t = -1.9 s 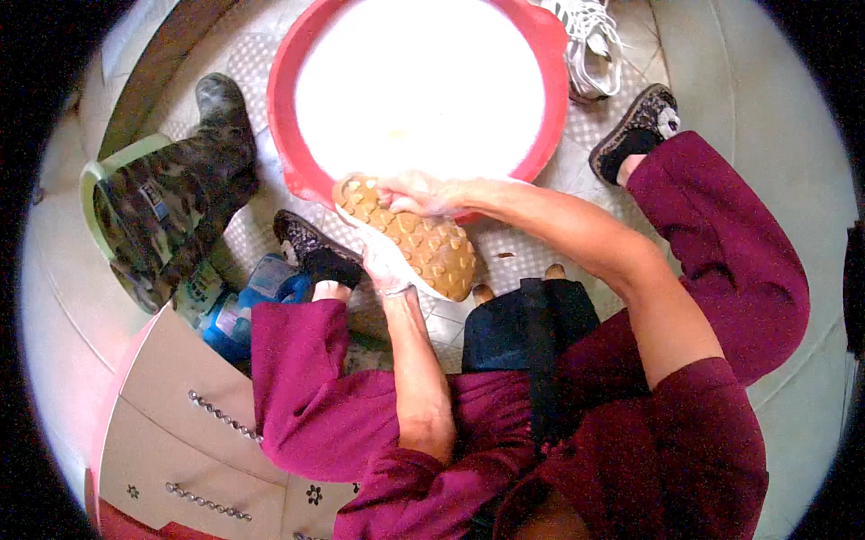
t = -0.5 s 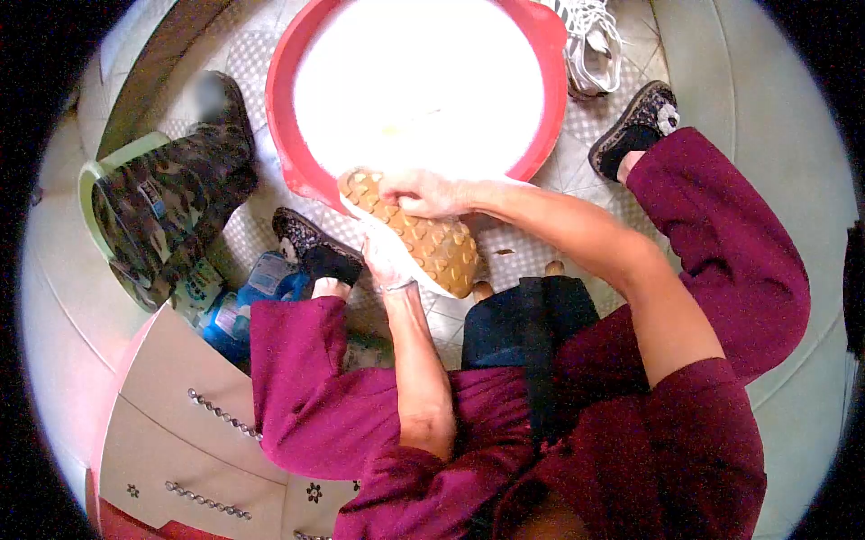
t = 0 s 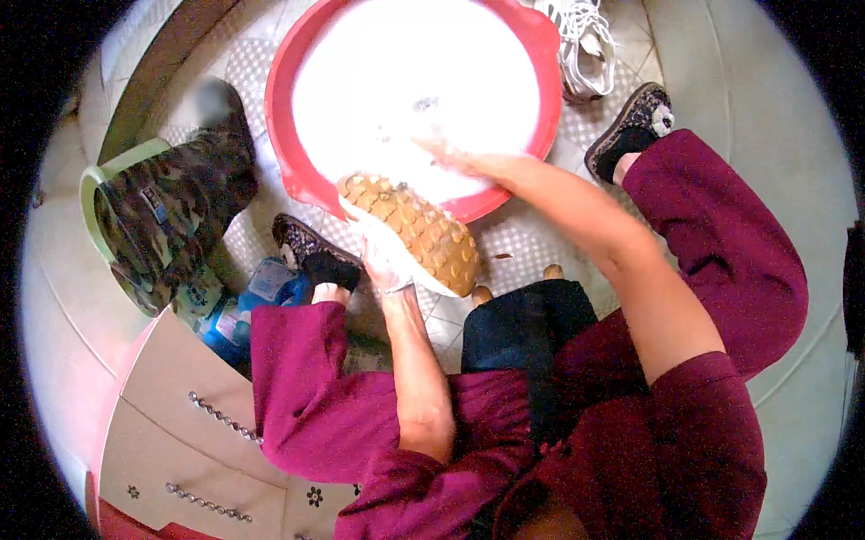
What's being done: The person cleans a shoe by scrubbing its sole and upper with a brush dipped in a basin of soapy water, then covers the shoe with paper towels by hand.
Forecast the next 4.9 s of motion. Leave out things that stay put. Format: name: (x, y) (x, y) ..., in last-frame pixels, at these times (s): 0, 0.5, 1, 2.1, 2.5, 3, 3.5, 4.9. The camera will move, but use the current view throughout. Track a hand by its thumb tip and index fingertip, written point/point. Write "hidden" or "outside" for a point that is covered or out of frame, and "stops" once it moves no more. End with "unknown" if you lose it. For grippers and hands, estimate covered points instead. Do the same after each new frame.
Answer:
white sneaker with tan sole: (409, 235) (411, 241) (413, 238) (422, 243) stops
yellow scrub brush: (430, 146) (403, 205) (403, 188) (414, 219) (421, 133) (402, 165) (420, 216) (454, 127)
left hand: (362, 223)/(351, 202) (356, 226)/(370, 202) (365, 231)/(371, 214) (375, 232)/(379, 213) (376, 238)/(390, 211) (373, 239)/(369, 216) (378, 235)/(381, 213) (379, 237)/(393, 208)
right hand: (426, 166)/(403, 133) (411, 220)/(384, 185) (394, 192)/(388, 183) (409, 233)/(395, 207) (419, 143)/(416, 140) (386, 178)/(374, 156) (427, 223)/(401, 199) (451, 148)/(432, 137)

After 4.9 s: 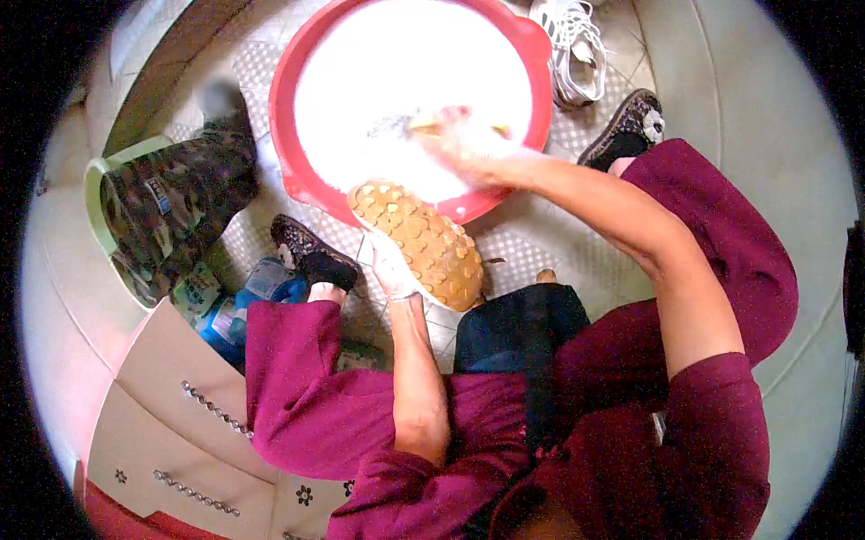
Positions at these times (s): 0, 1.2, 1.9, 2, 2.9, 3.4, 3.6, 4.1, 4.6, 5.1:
yellow scrub brush: (446, 131) hidden hidden hidden hidden (421, 190) (431, 238) (421, 235) (416, 202) (435, 218)
right hand: (442, 151)/(425, 140) (418, 218)/(399, 203) (428, 223)/(402, 207) (428, 220)/(403, 208) (428, 189)/(411, 165) (453, 209)/(424, 171) (463, 258)/(428, 218) (439, 262)/(411, 217) (414, 217)/(409, 196) (435, 236)/(433, 203)

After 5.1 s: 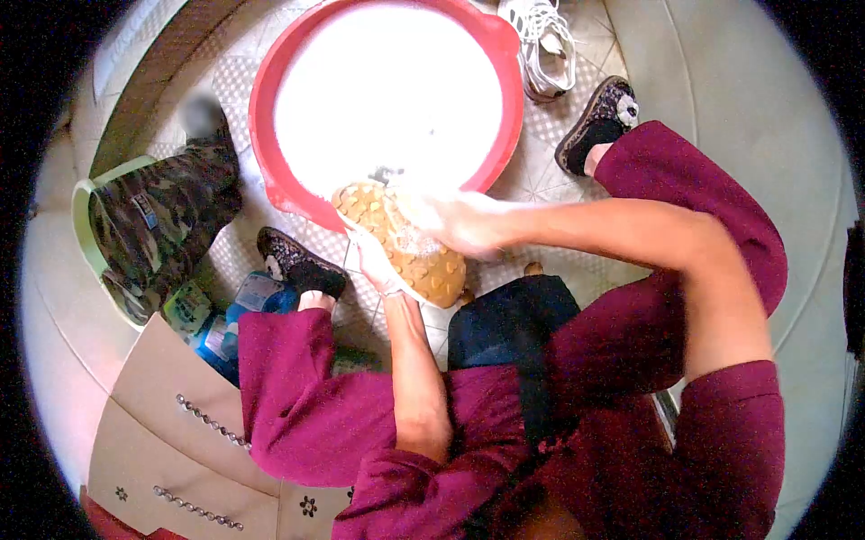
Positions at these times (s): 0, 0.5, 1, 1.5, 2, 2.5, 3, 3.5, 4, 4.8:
white sneaker with tan sole: (401, 243) (398, 243) (404, 235) (407, 236) (399, 239) (410, 245) (415, 243) (416, 237) (414, 235) (412, 229)
yellow scrub brush: (419, 209) (414, 230) (392, 156) (380, 169) (405, 220) (390, 179) (358, 205) (359, 196) (365, 182) (404, 133)
left hand: (359, 232)/(359, 211) (355, 231)/(360, 206) (353, 229)/(351, 207) (359, 231)/(360, 208) (355, 233)/(353, 209) (360, 238)/(370, 208) (367, 237)/(372, 225) (371, 236)/(376, 222) (366, 229)/(373, 219) (365, 229)/(371, 214)
right hand: (421, 225)/(416, 195) (421, 245)/(412, 207) (380, 169)/(382, 157) (371, 189)/(374, 175) (404, 240)/(386, 201) (392, 190)/(378, 172) (358, 216)/(353, 210) (360, 200)/(350, 195) (365, 185)/(352, 182) (410, 152)/(402, 133)

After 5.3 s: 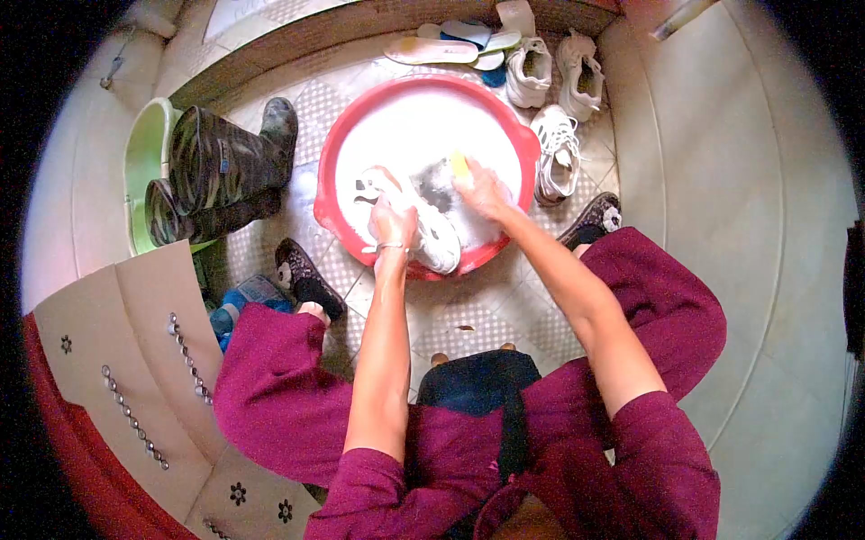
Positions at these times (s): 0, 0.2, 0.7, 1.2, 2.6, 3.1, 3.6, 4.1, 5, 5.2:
white sneaker with tan sole: (415, 220) (419, 206) (444, 215) (420, 240) (428, 272) (414, 272) (413, 296) (412, 296) (408, 291) (406, 288)
yellow scrub brush: (462, 171) (468, 191) (476, 193) (473, 222) (444, 190) (454, 203) (400, 227) (386, 238) (392, 208) (420, 260)
left hand: (415, 206)/(403, 197) (422, 192)/(402, 179) (438, 192)/(433, 183) (368, 225)/(370, 200) (395, 245)/(410, 241) (432, 266)/(428, 263) (419, 263)/(418, 258) (399, 247)/(400, 236) (416, 262)/(406, 239) (422, 255)/(415, 233)
right hand: (458, 187)/(470, 156) (456, 204)/(465, 179) (463, 201)/(469, 193) (463, 237)/(461, 207) (432, 200)/(439, 168) (448, 217)/(454, 188) (398, 246)/(401, 203) (387, 244)/(385, 212) (386, 216)/(392, 191) (415, 266)/(414, 228)

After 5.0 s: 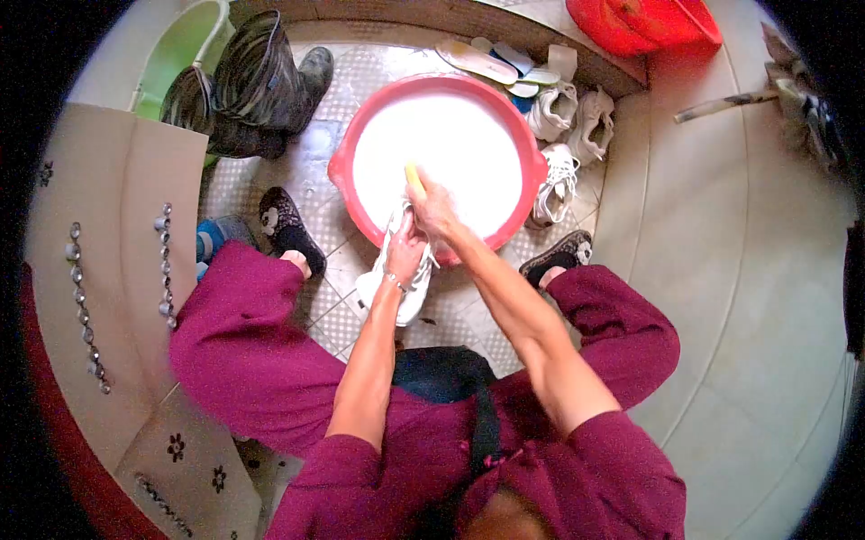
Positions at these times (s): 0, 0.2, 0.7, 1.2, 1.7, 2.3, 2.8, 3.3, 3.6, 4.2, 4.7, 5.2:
white sneaker with tan sole: (401, 266) (401, 263) (394, 260) (394, 265) (396, 260) (388, 255) (388, 242) (389, 244) (388, 244) (411, 256) stops
yellow scrub brush: (415, 184) (434, 235) (432, 194) (402, 194) (459, 208) (462, 271) (454, 241) (431, 236) (418, 233) (444, 253) (391, 220) (391, 177)
left hand: (417, 241)/(413, 217) (426, 235)/(425, 214) (438, 245)/(437, 225) (443, 249)/(432, 221) (426, 288)/(447, 271) (446, 285)/(437, 275) (434, 270)/(439, 260) (434, 285)/(435, 282) (437, 284)/(437, 274) (405, 230)/(368, 211) (391, 223)/(377, 210) (401, 230)/(385, 201)
right hand: (410, 188)/(417, 169) (430, 240)/(436, 206) (429, 201)/(437, 179) (409, 205)/(401, 185) (448, 235)/(461, 192) (448, 278)/(464, 249) (438, 246)/(451, 220) (420, 265)/(437, 215) (424, 268)/(429, 205) (442, 282)/(447, 235) (395, 244)/(397, 202) (392, 192)/(399, 163)

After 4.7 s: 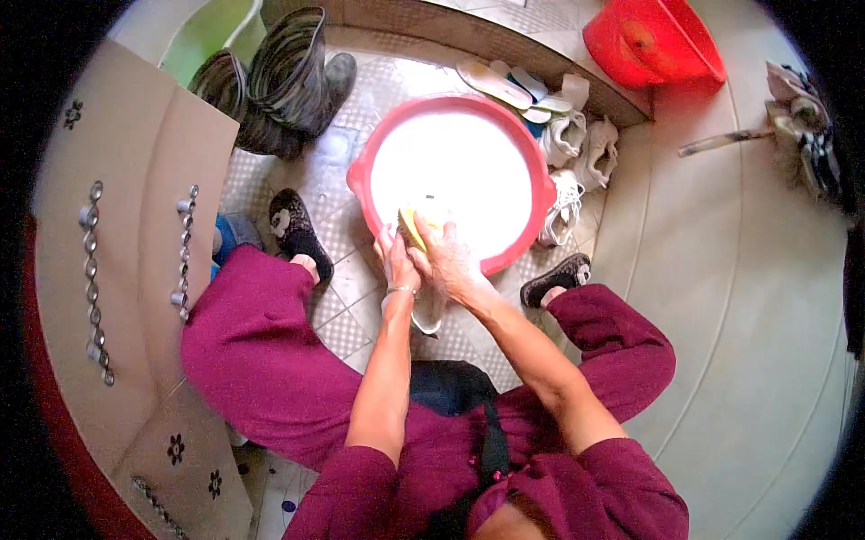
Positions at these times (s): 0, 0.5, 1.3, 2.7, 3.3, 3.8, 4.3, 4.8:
white sneaker with tan sole: (424, 274) (425, 271) (429, 300) (432, 302) stops
yellow scrub brush: (414, 231) (412, 190) (393, 209) (428, 224) (467, 222) (449, 209) (419, 210) (429, 209)
left hand: (410, 235)/(397, 221) (417, 242)/(403, 213) (410, 254)/(402, 234) (416, 268)/(409, 240) (421, 279)/(405, 234) (438, 251)/(421, 235) (423, 253)/(415, 238) (423, 248)/(415, 233)
right hand: (416, 255)/(421, 215) (413, 204)/(421, 177) (397, 225)/(397, 201) (429, 239)/(425, 212) (461, 228)/(472, 205) (447, 215)/(458, 193) (417, 216)/(415, 196) (431, 217)/(427, 198)

